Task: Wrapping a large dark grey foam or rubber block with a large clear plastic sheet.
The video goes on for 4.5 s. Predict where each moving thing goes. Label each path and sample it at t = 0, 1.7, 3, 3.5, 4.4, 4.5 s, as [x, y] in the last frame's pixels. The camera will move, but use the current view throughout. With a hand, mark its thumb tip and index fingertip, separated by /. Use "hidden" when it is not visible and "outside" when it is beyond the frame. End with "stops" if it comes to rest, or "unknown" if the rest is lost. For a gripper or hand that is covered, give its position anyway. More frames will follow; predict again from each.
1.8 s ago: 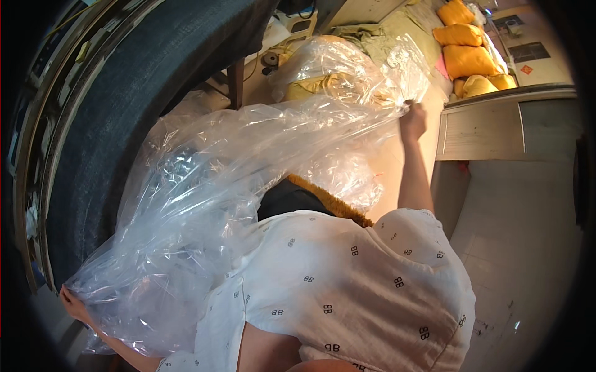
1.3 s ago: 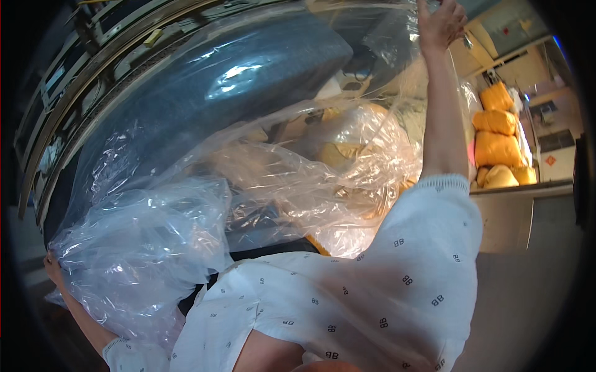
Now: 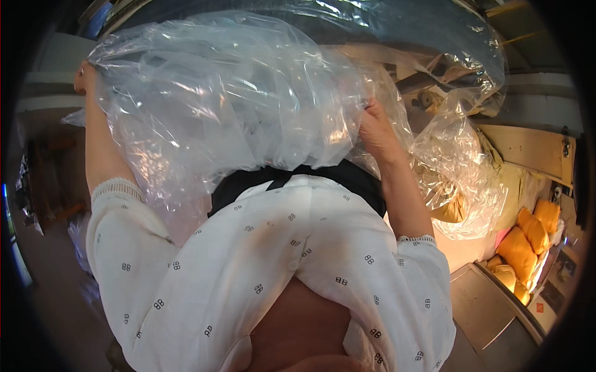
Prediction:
large clear plastic sheet: [247, 107] [351, 90] [290, 103] [271, 82] [292, 56] [293, 55]
left hand: [84, 61]/[82, 68] [120, 32]/[117, 33] [59, 112]/[58, 112] [57, 83]/[60, 77] [95, 40]/[99, 42] [93, 42]/[98, 42]

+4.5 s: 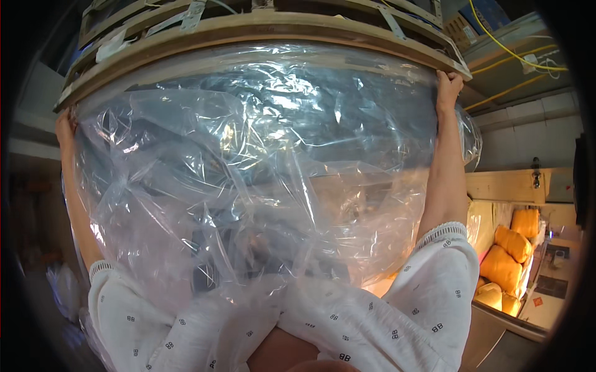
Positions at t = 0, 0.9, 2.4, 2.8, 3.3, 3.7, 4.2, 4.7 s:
large clear plastic sheet: [261, 167] [257, 186] [246, 204] [235, 202] [212, 206] [269, 210] [314, 259] [274, 217]
left hand: [67, 108]/[72, 109] [37, 177]/[35, 173] [78, 143]/[78, 141] [81, 142]/[80, 137] [88, 134]/[87, 136] [100, 128]/[101, 129] [109, 131]/[111, 132] [82, 158]/[84, 155]
right hand: [440, 70]/[448, 76] [425, 166]/[424, 164] [496, 121]/[495, 112] [427, 151]/[424, 150] [328, 225]/[324, 213] [395, 232]/[394, 211] [560, 207]/[560, 209] [437, 161]/[449, 144]

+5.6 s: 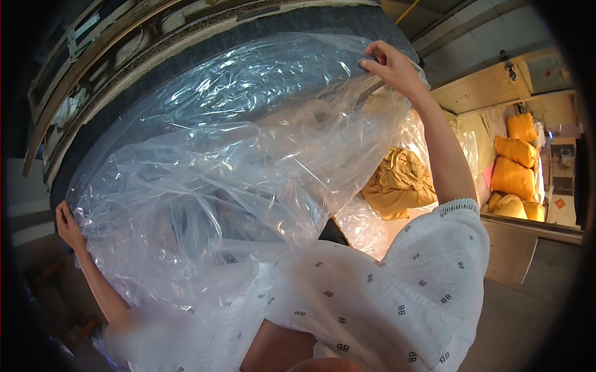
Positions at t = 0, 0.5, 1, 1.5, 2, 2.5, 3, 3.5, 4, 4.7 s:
large clear plastic sheet: [228, 172] [223, 174] [220, 179] [224, 193] [211, 173] [211, 148] [205, 143] [205, 173] [224, 172] [225, 162]
left hand: [64, 206]/[65, 205] [64, 206]/[65, 205] [61, 214]/[62, 211] [83, 264]/[84, 259] [53, 174]/[56, 173] [56, 147]/[55, 154] [48, 171]/[51, 169] [52, 216]/[52, 212] [127, 226]/[117, 207] [204, 211]/[207, 189]
right hand: [366, 65]/[372, 58] [362, 59]/[370, 55] [352, 40]/[356, 43] [338, 25]/[338, 22] outside/[348, 1] outside outside [370, 69]/[367, 49] [263, 188]/[259, 164] [319, 217]/[323, 205]

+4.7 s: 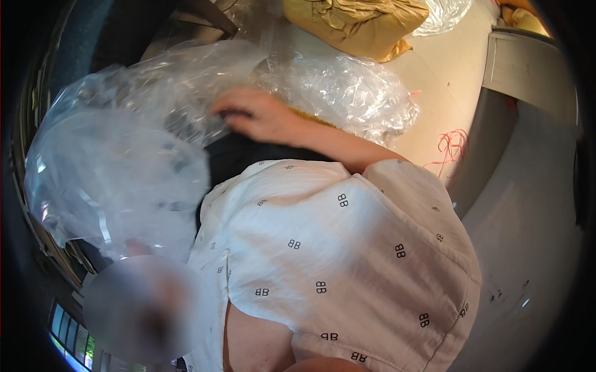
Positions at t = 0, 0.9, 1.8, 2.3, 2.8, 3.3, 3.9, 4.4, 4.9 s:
large clear plastic sheet: [135, 149] [117, 194] [178, 184] [177, 176] stops
small yellow block: [34, 101] [34, 101] [34, 101] [34, 101] [41, 85] [33, 97] hidden hidden hidden
left hand: [170, 185]/[160, 168] [142, 194]/[128, 181] [176, 236]/[148, 214] [101, 274]/[102, 269] [102, 270]/[102, 269] [103, 268]/[103, 268] [111, 273]/[109, 271] [101, 269]/[101, 269] [97, 269]/[98, 268]
right hand: [238, 122]/[227, 109] [273, 46]/[280, 53] [200, 62]/[197, 65] [42, 80]/[39, 77] [46, 78]/[47, 67] [41, 84]/[37, 81] unknown

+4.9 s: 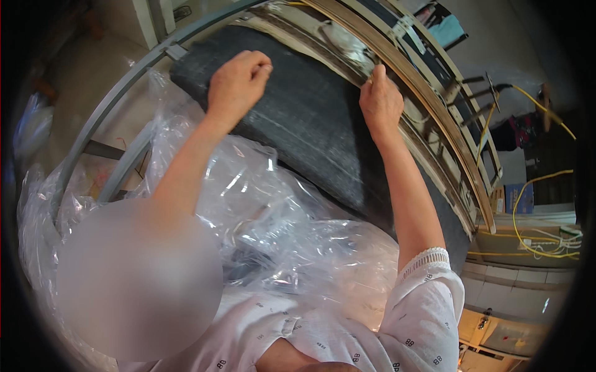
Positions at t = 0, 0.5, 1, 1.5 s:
left hand: [269, 68]/[266, 67] [266, 65]/[263, 64] [255, 57]/[250, 51] [232, 45]/[228, 41]
right hand: [372, 83]/[378, 79] [279, 13]/[280, 7] [410, 122]/[414, 116] [473, 228]/[477, 226]

